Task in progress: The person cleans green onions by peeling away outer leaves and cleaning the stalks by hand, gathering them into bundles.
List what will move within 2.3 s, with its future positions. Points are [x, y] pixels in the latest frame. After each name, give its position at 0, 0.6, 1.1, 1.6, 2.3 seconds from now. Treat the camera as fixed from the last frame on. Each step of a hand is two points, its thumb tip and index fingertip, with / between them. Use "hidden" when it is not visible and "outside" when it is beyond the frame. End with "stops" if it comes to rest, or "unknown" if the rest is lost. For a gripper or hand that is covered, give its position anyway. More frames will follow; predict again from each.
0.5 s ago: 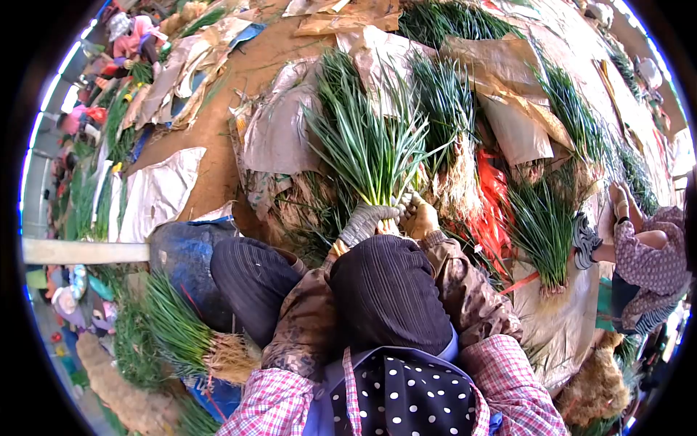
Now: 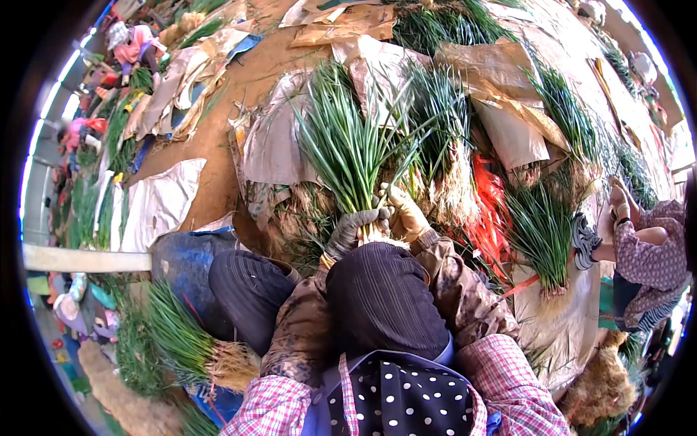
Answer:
bunch of green onions: [351, 166] [351, 162] [342, 180] [365, 177] [360, 175]
left hand: [373, 213]/[386, 214] [375, 214]/[368, 208] [377, 212]/[377, 204] [389, 220]/[391, 216] [386, 220]/[386, 211]
right hand: [392, 188]/[381, 187] [387, 222]/[393, 220] [426, 195]/[432, 196] [403, 211]/[399, 210] [408, 218]/[416, 218]

